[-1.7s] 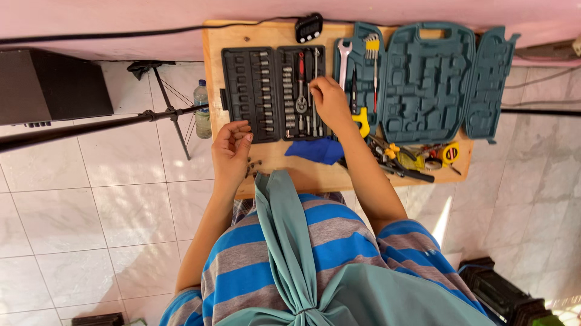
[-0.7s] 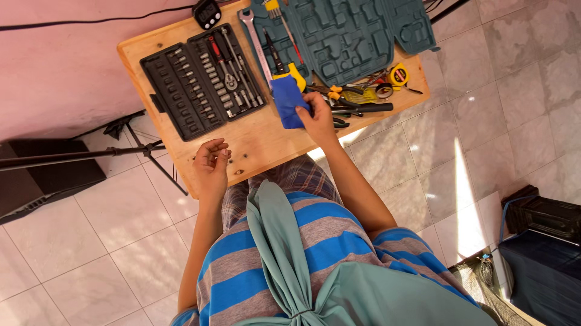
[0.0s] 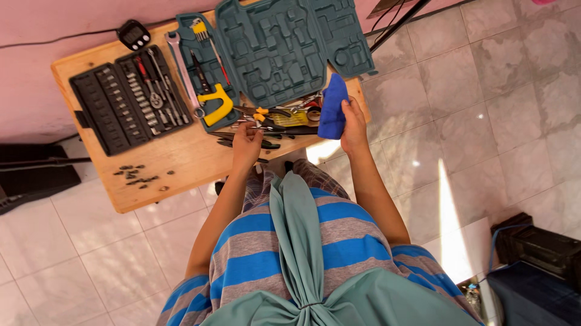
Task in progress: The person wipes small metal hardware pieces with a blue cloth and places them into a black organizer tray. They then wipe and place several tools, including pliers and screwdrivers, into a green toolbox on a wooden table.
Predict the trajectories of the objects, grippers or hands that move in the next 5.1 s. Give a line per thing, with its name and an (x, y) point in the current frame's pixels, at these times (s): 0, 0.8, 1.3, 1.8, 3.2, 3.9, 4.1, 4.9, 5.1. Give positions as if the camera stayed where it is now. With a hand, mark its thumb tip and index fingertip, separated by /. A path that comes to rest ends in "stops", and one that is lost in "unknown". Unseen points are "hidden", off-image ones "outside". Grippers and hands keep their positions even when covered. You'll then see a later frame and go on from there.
blue cloth: (332, 107) (337, 105) (283, 104) (294, 107) (300, 114) (268, 104) (295, 87) (285, 108) (281, 98)
yellow and black needle-nose pliers: (260, 114) (263, 107) (262, 114) (265, 108) (245, 107) (245, 106) (246, 109) (239, 111) (251, 118)
left hand: (261, 129)/(255, 123) (269, 120)/(248, 105) (278, 125)/(259, 97) (274, 121)/(258, 94) (234, 104)/(240, 86) (245, 105)/(245, 88) (235, 105)/(237, 91) (245, 109)/(237, 94) (259, 119)/(249, 104)
right hand: (345, 100)/(338, 94) (339, 97)/(332, 92) (275, 107)/(273, 93) (286, 105)/(276, 93) (287, 111)/(279, 96) (265, 112)/(261, 93) (281, 88)/(273, 76) (274, 103)/(267, 88) (273, 107)/(265, 76)

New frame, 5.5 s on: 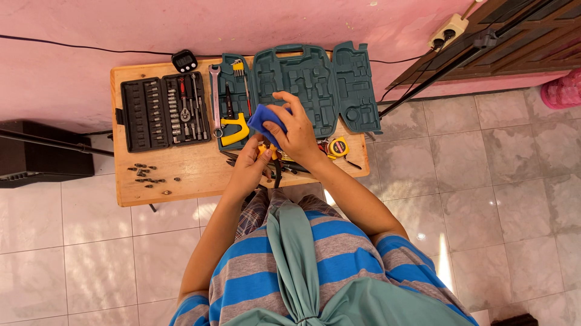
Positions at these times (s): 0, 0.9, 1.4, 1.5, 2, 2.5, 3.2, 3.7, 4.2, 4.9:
blue cloth: (267, 122) (277, 132) (307, 112) (279, 137) (283, 141) (284, 149) (287, 159) (293, 158) stops
yellow and black needle-nose pliers: (267, 151) (271, 157) (266, 154) (269, 155) (266, 154) (223, 151) (237, 156) (264, 149) (288, 110) (274, 115)
left hand: (269, 149)/(270, 133) (285, 171)/(264, 138) (258, 155)/(265, 142) (262, 152)/(270, 141) (259, 149)/(265, 141) (217, 155)/(216, 144) (233, 164)/(230, 148) (260, 157)/(257, 142) (249, 143)/(247, 132) (247, 139)/(247, 130)
right hand: (264, 123)/(266, 108) (270, 129)/(276, 116) (306, 111)/(308, 94) (277, 142)/(275, 122) (282, 136)/(280, 118) (287, 157)/(281, 144) (286, 145)/(288, 132) (276, 163)/(278, 155) (293, 125)/(296, 125) (282, 129)/(286, 126)

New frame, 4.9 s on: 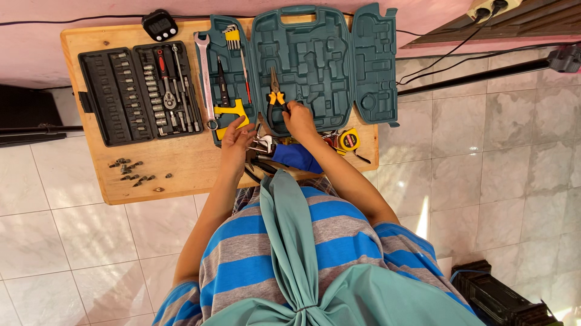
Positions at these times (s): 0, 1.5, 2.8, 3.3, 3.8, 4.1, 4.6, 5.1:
blue cloth: (296, 157) (296, 157) (320, 135) (316, 151) (319, 151) (341, 145) (345, 144) (316, 136)
left hand: (245, 129)/(244, 117) (237, 133)/(236, 120) (251, 149)/(251, 138) (249, 167)/(248, 161) (253, 163)/(247, 156) (265, 161)/(263, 155) (270, 164)/(270, 157) (251, 168)/(249, 161)
right hand: (284, 112)/(289, 108) (284, 112)/(288, 105) (319, 135)/(323, 124) (314, 151)/(316, 140) (319, 151)/(321, 139) (341, 144)/(345, 136) (338, 144)/(344, 135) (316, 134)/(309, 130)

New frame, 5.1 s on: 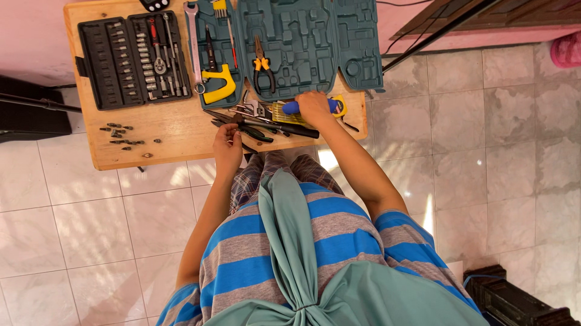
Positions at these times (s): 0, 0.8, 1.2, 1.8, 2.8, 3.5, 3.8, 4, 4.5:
blue cloth: (304, 107) (302, 99) (305, 89) (305, 101) (289, 86) (295, 94) (326, 78) (297, 91) (282, 121)
short chrome socket tool: hidden (284, 102) (277, 98) (279, 105) (278, 121) (281, 110) (276, 104) (282, 115) (255, 91)
left hand: (238, 132)/(236, 126) (280, 120)/(282, 114) (270, 120)/(270, 111) (266, 123)/(268, 113) (271, 132)/(278, 122) (273, 120)/(284, 109) (270, 119)/(282, 112) (278, 120)/(290, 115) (271, 109)/(269, 102)
right hand: (304, 106)/(297, 103) (290, 92)/(289, 86) (302, 78)/(304, 73) (294, 87)/(294, 82) (283, 86)/(286, 71) (287, 90)/(289, 77) (321, 66)/(325, 59) (297, 86)/(300, 75) (284, 124)/(273, 103)

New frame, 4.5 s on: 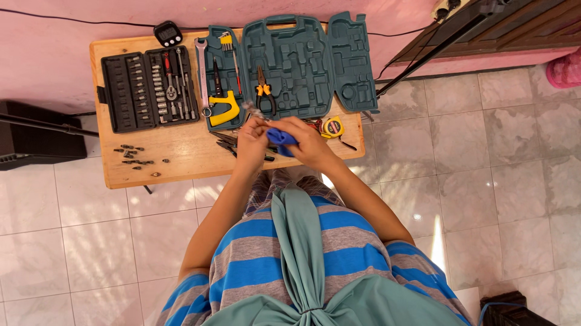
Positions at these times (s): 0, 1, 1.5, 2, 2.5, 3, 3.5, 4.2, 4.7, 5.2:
blue cloth: (281, 140) (282, 127) (303, 131) (303, 131) (303, 131) (303, 131) (303, 131) (303, 131) (280, 130) (313, 113)
short chrome socket tool: (257, 114) (241, 135) (260, 122) (357, 66) (366, 48) stops
left hand: (272, 130)/(270, 124) (235, 133)/(242, 133) (255, 118)/(261, 119) (282, 107)/(285, 102) (295, 109)/(297, 104) (295, 109)/(297, 105) (292, 111)/(293, 106) (269, 130)/(270, 125) (230, 147)/(232, 141) (230, 149)/(232, 145)
right hand: (283, 143)/(272, 124) (276, 135)/(276, 113) (268, 129)/(268, 122) (356, 85)/(357, 82) (368, 61)/(369, 59) (365, 64)/(367, 55) (365, 64)/(366, 56) (309, 111)/(306, 106) (291, 143)/(284, 123) (315, 113)/(314, 104)

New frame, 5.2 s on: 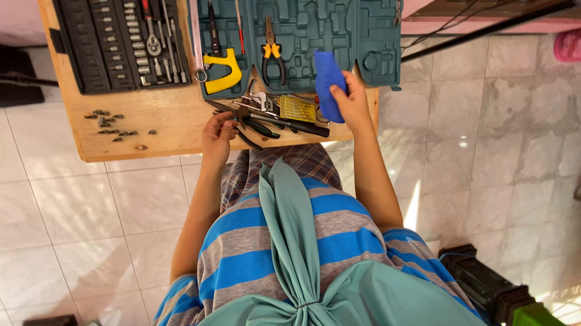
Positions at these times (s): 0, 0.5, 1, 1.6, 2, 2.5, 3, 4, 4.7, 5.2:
blue cloth: (330, 86) (375, 117) (376, 120) (347, 113) (334, 100) (326, 98) (326, 97) (303, 111) (329, 97) (272, 109)
thin metal rod: hidden hidden hidden hidden hidden hidden hidden (268, 119) (276, 104) hidden
left hand: (229, 121)/(231, 115) (244, 116)/(247, 109) (248, 116)/(251, 109) (245, 116)/(248, 109) (246, 117)/(249, 109) (238, 116)/(242, 109) (236, 112)/(238, 105) (251, 117)/(256, 124) (232, 107)/(236, 108) (264, 117)/(265, 115)
right hand: (332, 86)/(332, 75) (380, 113)/(380, 104) (372, 118)/(390, 103) (341, 109)/(348, 105) (337, 106)/(340, 95) (333, 97)/(331, 94) (339, 98)/(334, 91) (292, 118)/(302, 98) (339, 93)/(336, 71) (265, 120)/(276, 102)

